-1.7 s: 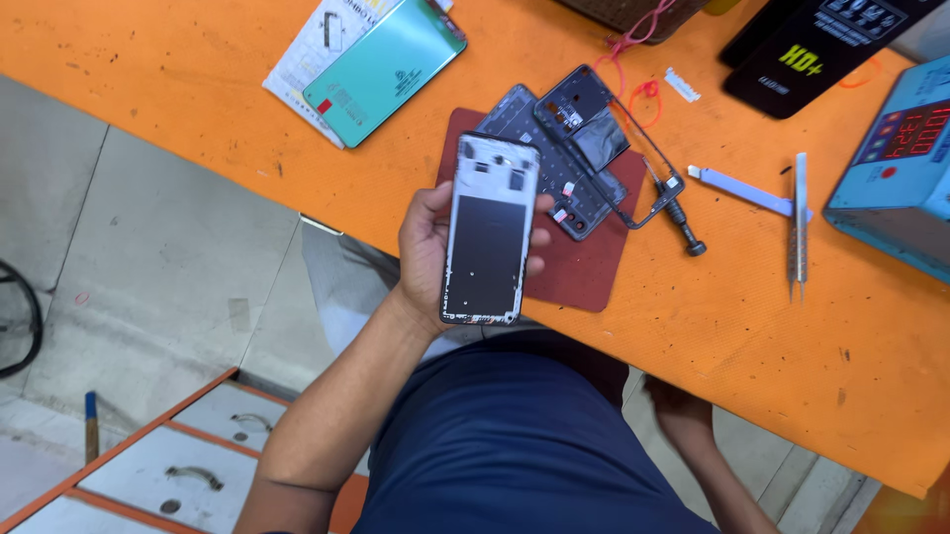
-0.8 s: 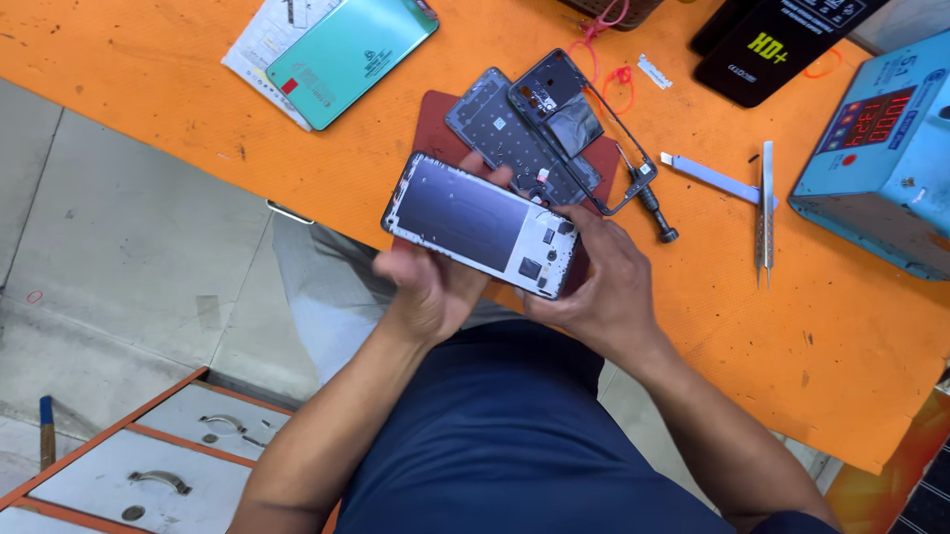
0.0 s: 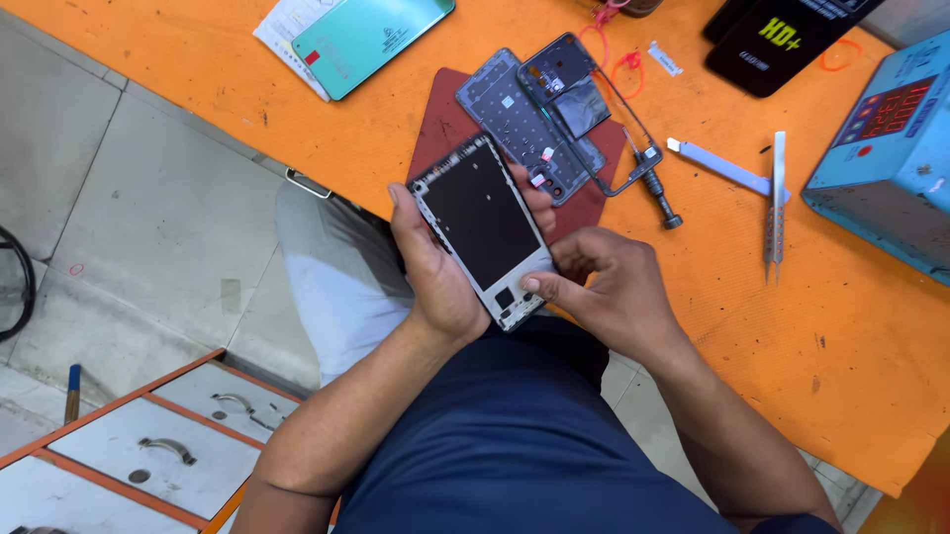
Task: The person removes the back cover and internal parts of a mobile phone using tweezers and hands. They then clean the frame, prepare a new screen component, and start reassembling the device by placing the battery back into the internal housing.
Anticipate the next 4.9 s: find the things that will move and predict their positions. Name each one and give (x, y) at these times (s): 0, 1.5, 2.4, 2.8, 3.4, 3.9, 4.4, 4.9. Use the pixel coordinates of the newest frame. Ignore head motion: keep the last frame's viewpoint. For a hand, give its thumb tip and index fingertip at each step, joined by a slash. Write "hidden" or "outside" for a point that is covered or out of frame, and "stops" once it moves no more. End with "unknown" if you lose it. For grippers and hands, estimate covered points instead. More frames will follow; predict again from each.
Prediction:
phone chassis with black and silver face: (484, 231) (506, 293) (502, 265) (493, 255) (505, 291) stops
metal tweezers: (776, 205) (776, 205) (776, 205) (776, 205) (776, 205) (759, 227) (672, 248) (630, 252)
left hand: (381, 188)/(510, 174) (466, 239)/(547, 270) (451, 211)/(522, 212) (439, 207)/(525, 212) (467, 218)/(555, 242) (490, 228)/(561, 275) stops
right hand: (535, 278)/(548, 264) (531, 231)/(538, 210) (467, 305)/(471, 239) (459, 351)/(460, 292) (717, 213)/(724, 205) (717, 230)/(736, 220) (610, 245)/(619, 236) (563, 232)/(583, 227)

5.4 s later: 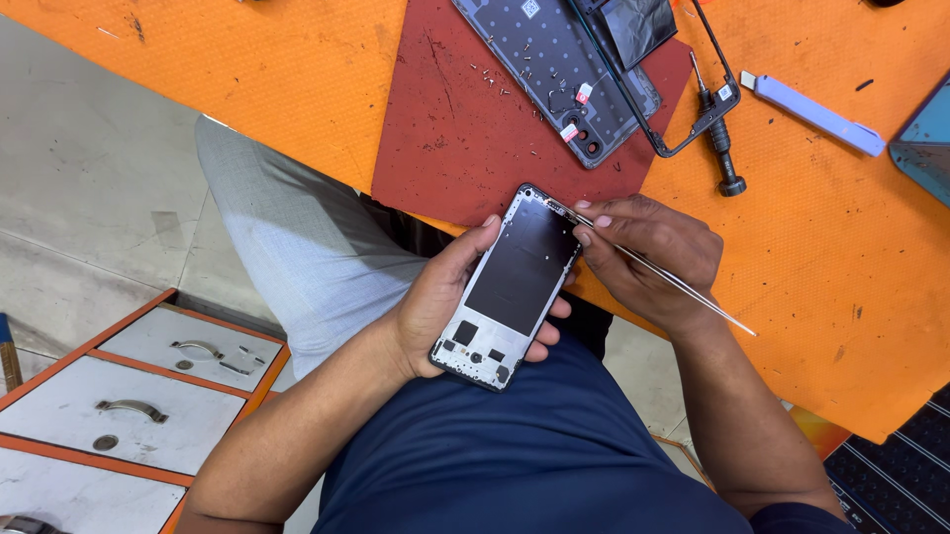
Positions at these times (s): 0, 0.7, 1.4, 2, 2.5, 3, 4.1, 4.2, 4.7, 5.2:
metal tweezers: (661, 271) (632, 293) (627, 292) (620, 272) (624, 263) (631, 260) (605, 326) (610, 299) (583, 344) (546, 440)
right hand: (576, 230)/(605, 229) (558, 232)/(577, 233) (560, 231)/(584, 241) (543, 218)/(569, 225) (546, 213)/(575, 217) (547, 214)/(577, 217) (514, 272)/(536, 277) (520, 247)/(543, 256) (499, 294)/(521, 308) (476, 340)/(487, 353)

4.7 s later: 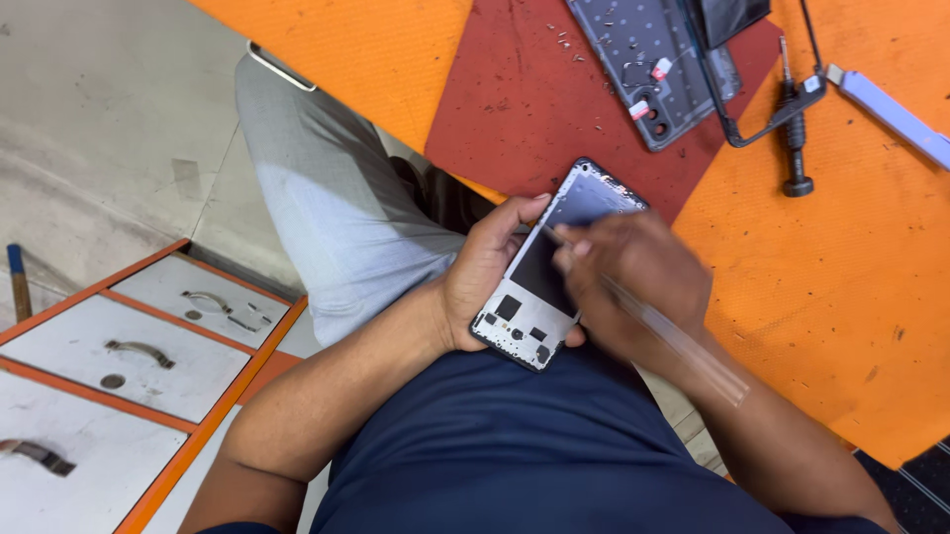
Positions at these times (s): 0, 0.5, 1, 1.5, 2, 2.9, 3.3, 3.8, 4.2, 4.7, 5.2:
phone chassis with black and silver face: (552, 267) (557, 259) (554, 262) (547, 261) (556, 255) (558, 260) (558, 261) (561, 261) (559, 262) (488, 13) outside
metal tweezers: (656, 323) (614, 417) (607, 410) (680, 302) (651, 337) (624, 384) (611, 380) (611, 381) (612, 378) (635, 213) (632, 208)
left hand: (536, 198)/(602, 242) (540, 198)/(604, 243) (540, 197)/(609, 238) (541, 188)/(593, 238) (540, 188)/(594, 233) (547, 201)/(595, 244) (545, 202)/(589, 239) (546, 202)/(593, 238) (548, 199)/(597, 238) (411, 2)/outside (391, 36)/outside
right hand: (553, 269)/(578, 284) (523, 315)/(537, 327) (492, 362)/(515, 370) (570, 239)/(593, 246) (563, 252)/(577, 263) (517, 374)/(514, 360) (502, 361)/(506, 345) (501, 364)/(503, 348) (500, 366)/(504, 352) (531, 190)/(544, 182) (533, 165)/(554, 161)

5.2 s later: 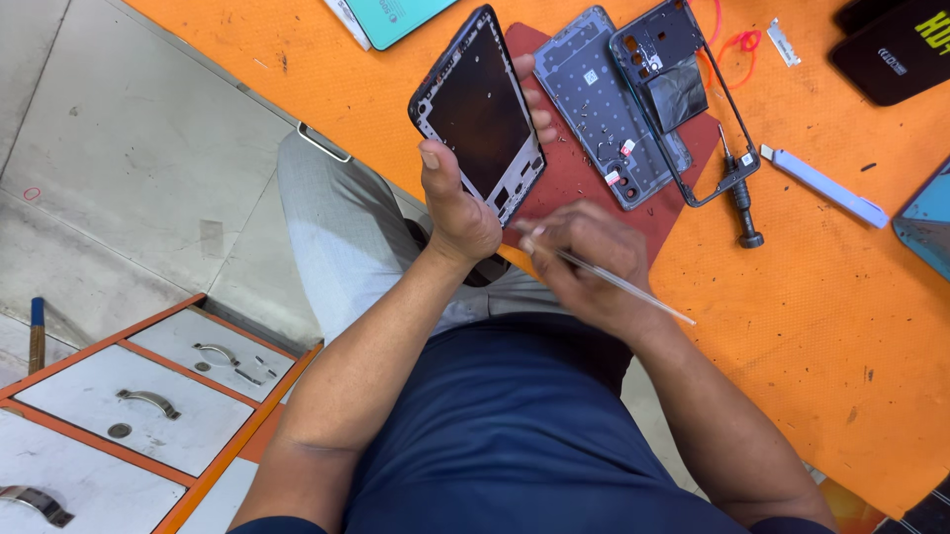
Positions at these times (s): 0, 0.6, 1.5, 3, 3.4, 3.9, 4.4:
phone chassis with black and silver face: (481, 119) (479, 120) (479, 139) (473, 156) (472, 158) (473, 158) (481, 165)
metal tweezers: (609, 277) (610, 276) (740, 315) (615, 285) (617, 282) (592, 240) (563, 148)
left hand: (417, 147)/(514, 80) (416, 146)/(510, 79) (383, 143)/(507, 77) (375, 128)/(433, 57) (368, 113)/(432, 47) (377, 108)/(444, 46) (391, 103)/(467, 50)
right hand: (526, 240)/(543, 237) (544, 212)/(557, 215) (673, 260)/(684, 242) (580, 251)/(591, 242) (573, 247)/(583, 233) (556, 208)/(565, 195) (515, 120)/(530, 112)

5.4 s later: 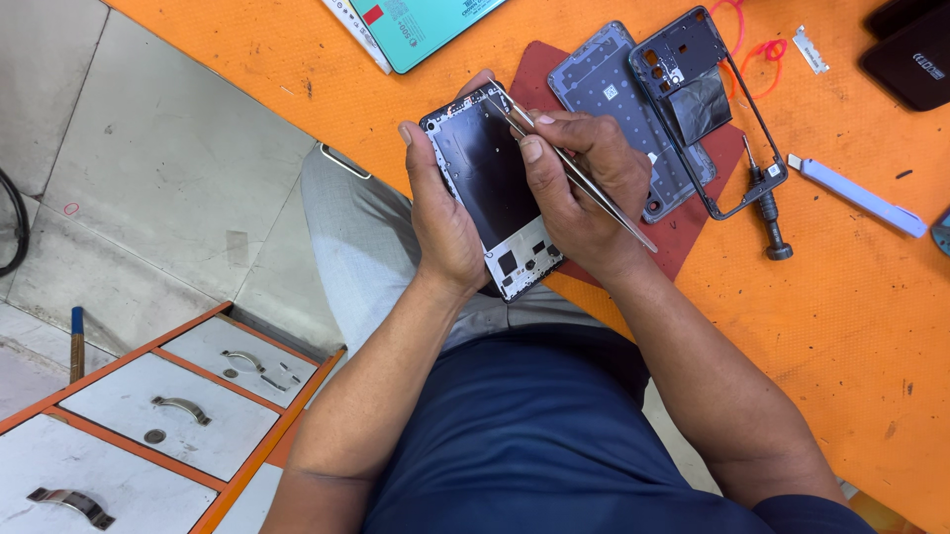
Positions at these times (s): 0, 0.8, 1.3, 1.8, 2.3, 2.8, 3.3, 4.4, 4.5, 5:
phone chassis with black and silver face: (491, 188) (494, 192) (490, 193) (497, 194) (500, 195) (496, 194) (526, 270) (559, 306) (555, 304) (559, 298)
metal tweezers: (572, 169) (583, 169) (598, 158) (602, 178) (618, 252) (642, 332) (851, 284) (848, 270) stops
left hand: (402, 131)/(490, 82) (407, 125)/(497, 81) (402, 125)/(497, 79) (411, 130)/(499, 83) (418, 133)/(497, 84) (412, 138)/(491, 87) (464, 173)/(576, 182) (499, 214)/(606, 235) (498, 213)/(603, 227) (501, 224)/(602, 243)
right hand: (528, 140)/(545, 133) (531, 133)/(550, 134) (545, 122)/(561, 126) (549, 131)/(567, 134) (568, 208)/(584, 208) (595, 295)/(608, 295) (804, 278)/(849, 318) (676, 199)/(678, 215) (700, 206)/(671, 235) (617, 239)/(603, 249)

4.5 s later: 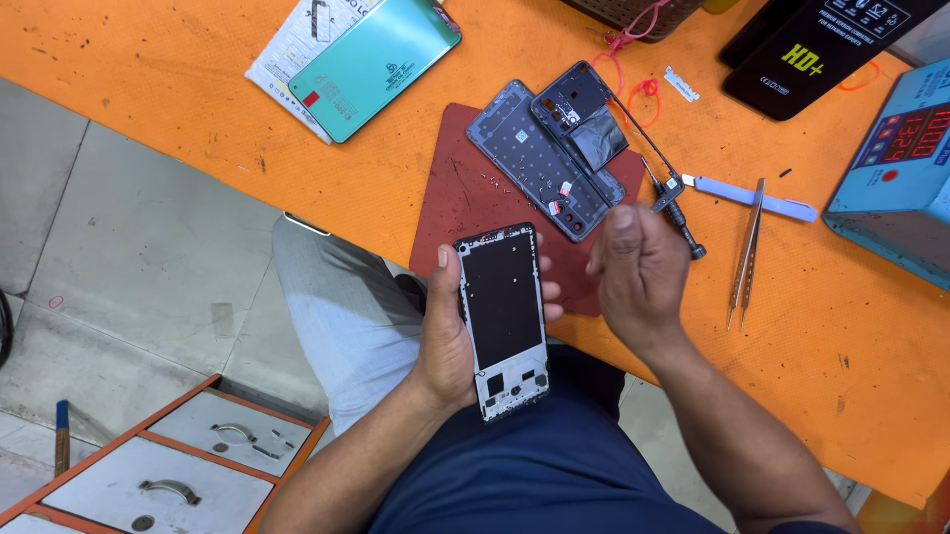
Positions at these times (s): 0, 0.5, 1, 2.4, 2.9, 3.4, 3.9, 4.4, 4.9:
phone chassis with black and silver face: (502, 320) (504, 314) (508, 317) (466, 268) (457, 258) (444, 246) (444, 258) (467, 250) (461, 257)
left hand: (436, 248)/(534, 244) (439, 257)/(536, 259) (448, 268)/(518, 238) (347, 215)/(476, 174) (333, 192)/(470, 160) (292, 216)/(441, 149) (286, 240)/(450, 161) (360, 217)/(497, 191) (361, 206)/(470, 165)
right hand: (610, 212)/(596, 241) (543, 253)/(537, 263) (540, 236)/(545, 261) (532, 314)/(537, 304) (537, 345)/(534, 343) (518, 373)/(515, 357) (483, 453)/(482, 363) (471, 425)/(462, 311) (481, 456)/(471, 353)

